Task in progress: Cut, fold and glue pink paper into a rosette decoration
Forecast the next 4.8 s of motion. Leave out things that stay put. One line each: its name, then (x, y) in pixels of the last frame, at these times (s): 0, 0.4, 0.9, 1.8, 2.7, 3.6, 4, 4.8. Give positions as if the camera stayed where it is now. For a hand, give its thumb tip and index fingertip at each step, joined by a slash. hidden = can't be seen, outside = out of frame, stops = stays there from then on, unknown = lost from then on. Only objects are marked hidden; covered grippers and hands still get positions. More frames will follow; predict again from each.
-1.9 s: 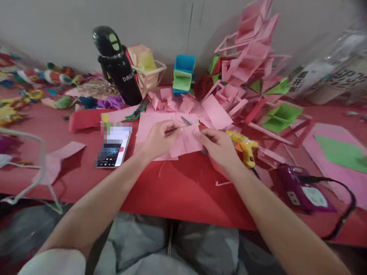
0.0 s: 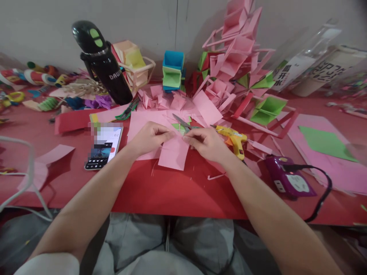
pink paper strip: (174, 150) (174, 149) (176, 136) (181, 138) (177, 140) stops
left hand: (175, 135)/(170, 142) (177, 133)/(172, 140) (175, 132)/(161, 140) (180, 132)/(178, 130) (179, 130)/(178, 127) (179, 132)/(177, 129) (180, 132)/(178, 130) (178, 129)/(177, 124)
right hand: (183, 138)/(184, 144) (182, 136)/(183, 142) (176, 147)/(178, 126) (182, 134)/(188, 132) (181, 134)/(185, 141) (182, 133)/(183, 142) (183, 135)/(182, 141) (185, 131)/(188, 141)

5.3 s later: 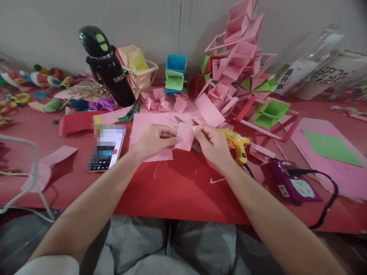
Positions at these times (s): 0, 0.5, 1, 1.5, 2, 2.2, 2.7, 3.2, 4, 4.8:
pink paper strip: (185, 137) (185, 133) (180, 134) (178, 138) (177, 135) (179, 139) (182, 140) (181, 143) stops
left hand: (185, 140)/(179, 140) (184, 141)/(177, 141) (176, 131)/(171, 137) (182, 131)/(186, 132) (182, 135)/(179, 124) (181, 137)/(179, 130) (181, 147)/(182, 117) (183, 143)/(184, 140) (177, 145)/(186, 131) (175, 141)/(188, 128)
right hand: (193, 128)/(196, 140) (195, 127)/(198, 139) (186, 134)/(188, 142) (180, 140)/(184, 139) (178, 146)/(181, 128) (186, 135)/(187, 136) (190, 131)/(194, 128) (191, 129)/(196, 137) (192, 130)/(190, 130) (194, 129)/(194, 132)

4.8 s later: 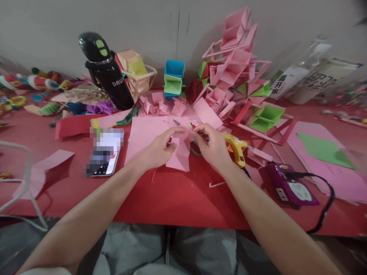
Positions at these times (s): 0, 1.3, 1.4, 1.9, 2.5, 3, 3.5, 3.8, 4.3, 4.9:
pink paper strip: (180, 150) (186, 141) (186, 142) (184, 142) (181, 141) (179, 137) (176, 138) (175, 138) (174, 139) (175, 143)
left hand: (174, 145)/(187, 132) (185, 133)/(183, 130) (184, 133)/(185, 133) (183, 131)/(183, 139) (181, 127)/(176, 140) (172, 124)/(172, 135) (179, 130)/(176, 127) (176, 129)/(173, 128) (176, 131)/(172, 130) (182, 134)/(177, 131)
right hand: (193, 133)/(193, 135) (179, 146)/(184, 145) (180, 144)/(185, 146) (178, 143)/(183, 144) (178, 144)/(182, 143) (187, 133)/(193, 127) (183, 140)/(188, 129) (184, 144)/(186, 129) (184, 147)/(185, 128) (186, 136)/(187, 139)

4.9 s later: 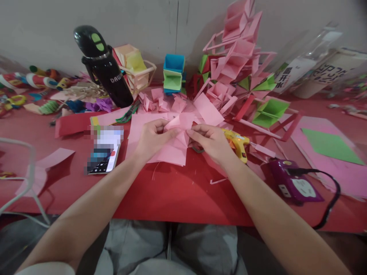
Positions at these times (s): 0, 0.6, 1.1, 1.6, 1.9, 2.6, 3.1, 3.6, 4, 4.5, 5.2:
pink paper strip: (175, 140) (174, 139) (174, 139) (174, 139) (176, 139) (177, 139) (177, 136) (183, 137) (182, 137) stops
left hand: (182, 131)/(177, 128) (180, 130)/(174, 129) (179, 132)/(174, 128) (178, 132)/(174, 128) (179, 130)/(176, 128) (169, 122)/(164, 135) (169, 123)/(165, 133) (172, 123)/(165, 137) (179, 127)/(170, 139) (182, 130)/(171, 139) (180, 131)/(171, 139)
right hand: (186, 133)/(188, 135) (183, 146)/(184, 132) (184, 147)/(184, 131) (183, 143)/(185, 134) (184, 136)/(189, 139) (185, 136)/(189, 139) (189, 127)/(187, 132) (184, 133)/(186, 125) (184, 134)/(185, 124) (184, 134)/(185, 125) (182, 141)/(186, 134)

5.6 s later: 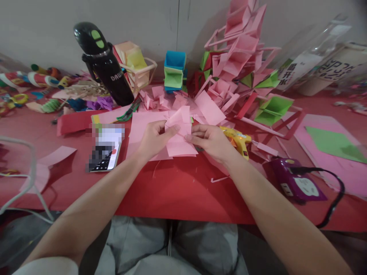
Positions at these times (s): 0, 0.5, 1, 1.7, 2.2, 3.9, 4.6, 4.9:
pink paper strip: (180, 133) (179, 133) (177, 133) (178, 134) (173, 131) (184, 137) (180, 120) (183, 122)
left hand: (180, 127)/(167, 137) (171, 118)/(160, 134) (182, 128)/(177, 122) (181, 127)/(178, 123) (175, 123)/(171, 121) (181, 133)/(177, 119) (183, 126)/(170, 108) (157, 104)/(176, 114)
right hand: (184, 140)/(188, 136) (183, 140)/(189, 136) (181, 141)/(184, 132) (180, 141)/(181, 133) (188, 128)/(184, 134) (199, 126)/(191, 118) (188, 128)/(189, 124) (198, 126)/(203, 124)

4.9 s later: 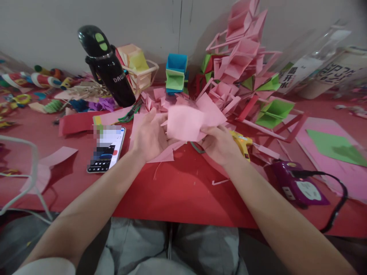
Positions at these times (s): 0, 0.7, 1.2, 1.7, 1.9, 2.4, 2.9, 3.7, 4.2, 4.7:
pink paper strip: (185, 124) (182, 141) (179, 141) (178, 138) (179, 136) (185, 124) (187, 123) (192, 136) (199, 133) (188, 131)
left hand: (159, 106)/(177, 116) (182, 134)/(181, 133) (174, 126)/(178, 128) (178, 128)/(179, 130) (177, 124)/(177, 128) (183, 130)/(180, 123) (184, 137)/(181, 122) (178, 142)/(185, 120) (178, 143)/(183, 134) (174, 128)/(170, 119)
right hand: (199, 128)/(204, 127) (188, 135)/(189, 131) (194, 137)/(184, 129) (187, 139)/(184, 125) (182, 141)/(183, 126) (189, 132)/(195, 137) (188, 133)/(195, 141) (194, 129)/(193, 122) (204, 124)/(211, 111) (199, 126)/(202, 122)

